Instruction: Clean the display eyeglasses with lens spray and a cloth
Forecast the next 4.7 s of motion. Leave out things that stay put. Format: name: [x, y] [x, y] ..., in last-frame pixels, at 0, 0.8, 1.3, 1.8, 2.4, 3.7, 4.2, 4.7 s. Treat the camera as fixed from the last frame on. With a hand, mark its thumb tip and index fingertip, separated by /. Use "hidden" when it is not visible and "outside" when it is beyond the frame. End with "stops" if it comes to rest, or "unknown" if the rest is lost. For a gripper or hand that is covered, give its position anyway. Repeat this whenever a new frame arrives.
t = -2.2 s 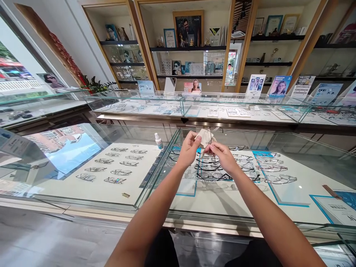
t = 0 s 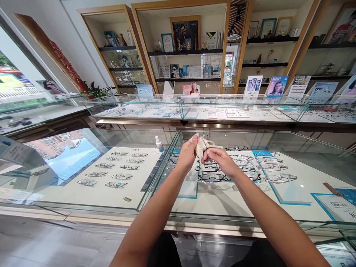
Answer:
beige cleaning cloth: [202, 147] [216, 162] [212, 160] [212, 159] [210, 156] hidden hidden [185, 146]
dark thin-framed eyeglasses: [205, 148] [213, 137] [212, 138] [214, 138] [213, 141] [207, 144] [207, 145] [206, 141]
left hand: [198, 136]/[202, 147] [214, 148]/[211, 161] [220, 155]/[217, 154] [213, 149]/[210, 159] [205, 142]/[209, 150] [211, 152]/[202, 132] [210, 150]/[203, 135] [201, 142]/[187, 132]
right hand: [206, 151]/[205, 162] [216, 143]/[210, 148] [215, 143]/[209, 148] [214, 144]/[207, 146] [215, 143]/[210, 145] [215, 147]/[216, 156] [217, 146]/[216, 152] [213, 147]/[222, 137]

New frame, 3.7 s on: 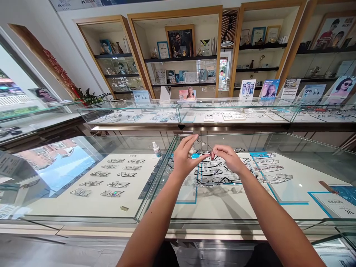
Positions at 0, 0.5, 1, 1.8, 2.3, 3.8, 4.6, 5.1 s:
left hand: [208, 155]/[199, 136] [207, 154]/[200, 139] [198, 145]/[185, 137] [199, 146]/[185, 137] [200, 146]/[186, 139] [198, 144]/[181, 139] [198, 143]/[183, 138] [201, 144]/[188, 139]
right hand: [213, 150]/[214, 159] [214, 149]/[213, 155] [210, 150]/[219, 140] [211, 149]/[221, 140] [212, 148]/[222, 139] [213, 147]/[219, 139] [213, 147]/[219, 140] [224, 140]/[221, 140]

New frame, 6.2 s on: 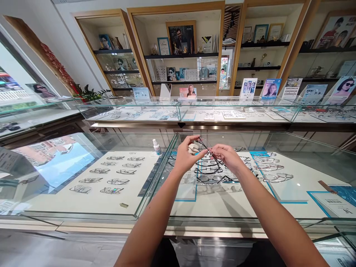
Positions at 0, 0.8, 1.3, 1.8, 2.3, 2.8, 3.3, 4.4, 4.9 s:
dark thin-framed eyeglasses: [207, 148] [207, 143] [204, 148] [181, 178] [178, 180] [173, 179] stops
light metal round eyeglasses: hidden hidden hidden hidden hidden [181, 162] [194, 146] [207, 141] [208, 142]
left hand: [207, 151]/[200, 138] [210, 148]/[209, 149] [201, 150]/[199, 152] [176, 176]/[176, 178] [173, 175]/[174, 175] [175, 168]/[177, 169] [191, 147]/[189, 149] [208, 143]/[207, 145] [208, 144]/[208, 145]
right hand: [211, 150]/[211, 152] [210, 151]/[206, 146] [218, 147]/[215, 151] [218, 147]/[216, 154] [217, 147]/[216, 153] [217, 147]/[216, 154] [218, 146]/[218, 156] [211, 148]/[210, 150] [211, 147]/[211, 149]

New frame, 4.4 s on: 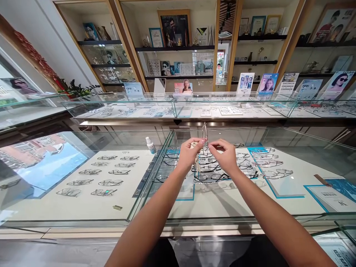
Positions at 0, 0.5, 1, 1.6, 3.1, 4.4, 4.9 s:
small white spray bottle: [151, 145] [151, 145] [151, 145] [151, 145] [151, 145] [155, 132] [186, 109]
light metal round eyeglasses: [205, 138] [205, 139] [208, 137] [211, 139] [210, 136] [222, 133] [224, 113]
left hand: [206, 141]/[205, 142] [206, 141]/[206, 143] [202, 141]/[202, 144] [208, 145]/[207, 147] [197, 135]/[200, 136] [160, 134]/[158, 133] [185, 92]/[194, 109]
right hand: [209, 146]/[208, 148] [209, 145]/[209, 147] [230, 133]/[227, 133] [212, 143]/[215, 138] [211, 144]/[210, 138] [222, 134]/[220, 135] [225, 100]/[224, 105]

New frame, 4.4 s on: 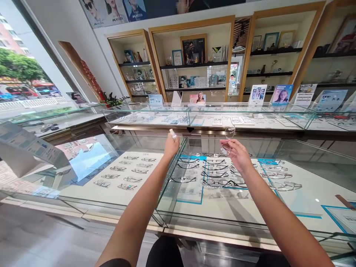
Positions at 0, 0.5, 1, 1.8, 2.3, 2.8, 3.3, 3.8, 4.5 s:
beige cleaning cloth: hidden [160, 170] [160, 170] [160, 170] [160, 170] [160, 170] [160, 170] [156, 169] [144, 165]
small white spray bottle: [173, 136] [199, 120] [200, 124] [172, 134] [159, 138] [137, 162] stops
light metal round eyeglasses: [229, 140] [229, 124] [213, 124] [219, 124] [218, 126] [222, 146] [238, 165] [239, 168] [230, 164]
left hand: [177, 138]/[175, 137] [199, 107]/[205, 120] [199, 110]/[205, 125] [218, 122]/[211, 132] [167, 140]/[163, 137] [144, 163]/[140, 160] [151, 169]/[145, 167] [151, 173]/[147, 172] [144, 159]/[138, 156]
right hand: [228, 141]/[227, 142] [231, 114]/[230, 117] [213, 124]/[213, 128] [219, 119]/[220, 122] [220, 120]/[219, 124] [223, 144]/[223, 147] [240, 165]/[241, 169] [242, 171]/[243, 173] [231, 163]/[232, 167]

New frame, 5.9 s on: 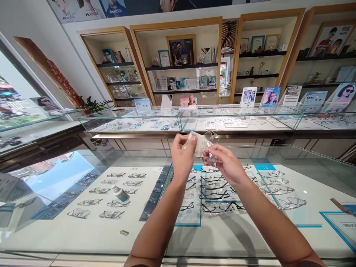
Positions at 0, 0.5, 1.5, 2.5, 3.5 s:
beige cleaning cloth: [199, 144] [197, 150] [209, 145] [211, 145] [214, 145]
light metal round eyeglasses: [209, 148] [208, 148] [205, 152] [206, 156] [203, 149]
left hand: [196, 138]/[191, 143] [203, 140]/[202, 145] [205, 140]/[205, 145] [210, 148]/[210, 144] [203, 141]/[209, 147]
right hand: [209, 149]/[208, 153] [206, 150]/[207, 155] [204, 153]/[206, 157] [206, 156]/[202, 146] [208, 154]/[206, 151]

